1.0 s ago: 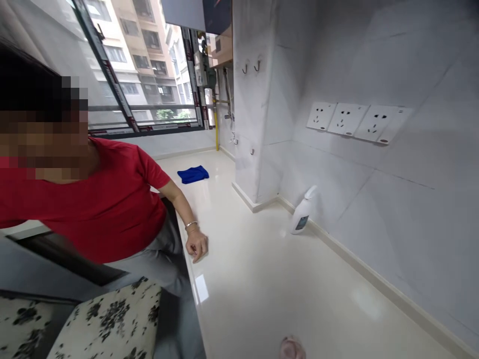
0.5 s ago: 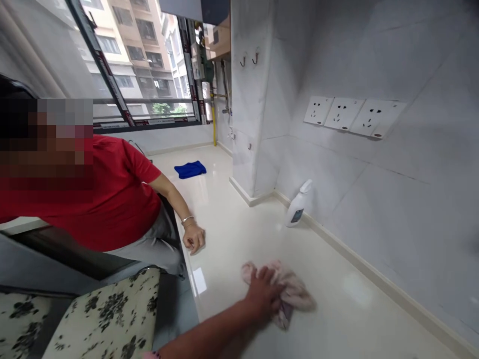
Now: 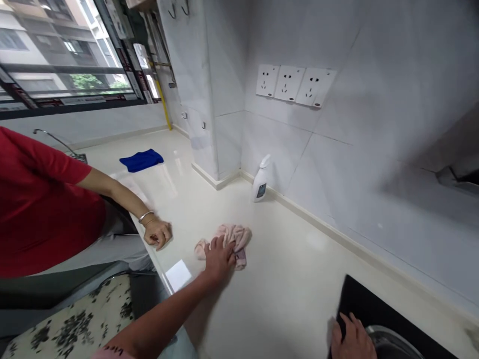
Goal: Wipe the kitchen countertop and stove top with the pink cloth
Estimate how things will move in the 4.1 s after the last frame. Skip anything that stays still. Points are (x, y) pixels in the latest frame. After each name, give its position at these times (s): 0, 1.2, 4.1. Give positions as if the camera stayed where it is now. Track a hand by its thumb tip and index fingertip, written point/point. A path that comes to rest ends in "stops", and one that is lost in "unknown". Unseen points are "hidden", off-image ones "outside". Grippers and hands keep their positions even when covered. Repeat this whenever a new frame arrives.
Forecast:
pink cloth: (228, 245) (280, 334) hidden
left hand: (232, 257)/(235, 246) (247, 274)/(250, 259) (246, 283)/(249, 263)

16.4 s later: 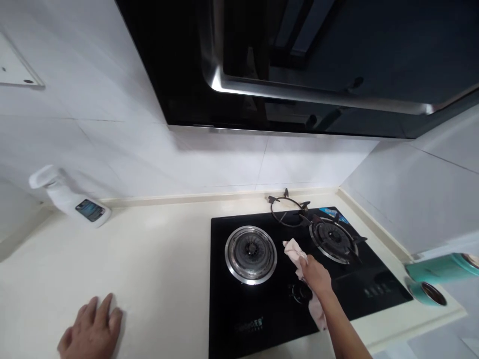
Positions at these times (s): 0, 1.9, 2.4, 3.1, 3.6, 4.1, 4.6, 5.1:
pink cloth: hidden hidden (221, 351) outside (167, 330) (140, 356) (83, 351) (116, 336)
left hand: (114, 310)/(112, 289) (114, 328)/(112, 308) (119, 321)/(119, 305) outside outside/(172, 330) outside (83, 328)/(96, 308) (85, 345)/(99, 329)

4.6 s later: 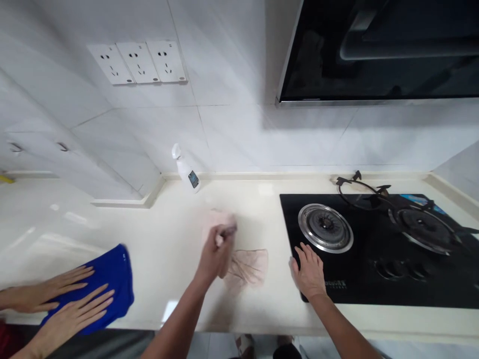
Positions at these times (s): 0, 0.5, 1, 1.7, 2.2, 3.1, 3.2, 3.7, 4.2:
pink cloth: (237, 253) (237, 256) (237, 254) (236, 254) (239, 265) (242, 275) stops
left hand: (229, 242)/(229, 234) (219, 258)/(221, 252) (227, 286)/(233, 275) (227, 281)/(231, 279) (246, 301)/(246, 303) (205, 256)/(208, 251) (202, 261)/(205, 255) (201, 258)/(205, 257) (199, 263)/(203, 255)
right hand: (293, 259)/(295, 249) (294, 260)/(296, 249) (293, 260)/(296, 250) (293, 260)/(296, 250) (292, 260)/(295, 250) (264, 262)/(266, 263) (264, 261)/(266, 263) (263, 261)/(260, 256) (268, 253)/(271, 257)

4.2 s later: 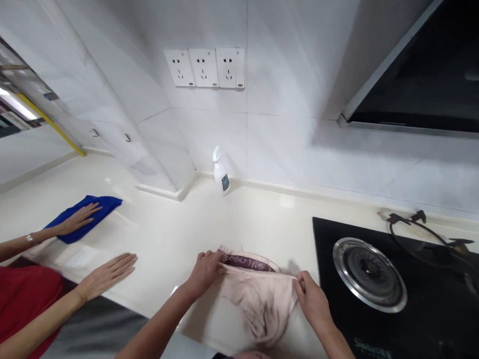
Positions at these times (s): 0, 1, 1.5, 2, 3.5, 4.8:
pink cloth: (259, 295) (262, 267) (267, 257) (263, 269) (288, 217) (259, 265)
left hand: (219, 268)/(224, 261) (210, 284)/(214, 288) (217, 249)/(220, 255) (215, 275)/(221, 275) (211, 179)/(215, 178) (205, 280)/(208, 282)
right hand: (295, 281)/(297, 286) (297, 318)/(302, 326) (322, 296)/(328, 307) unknown

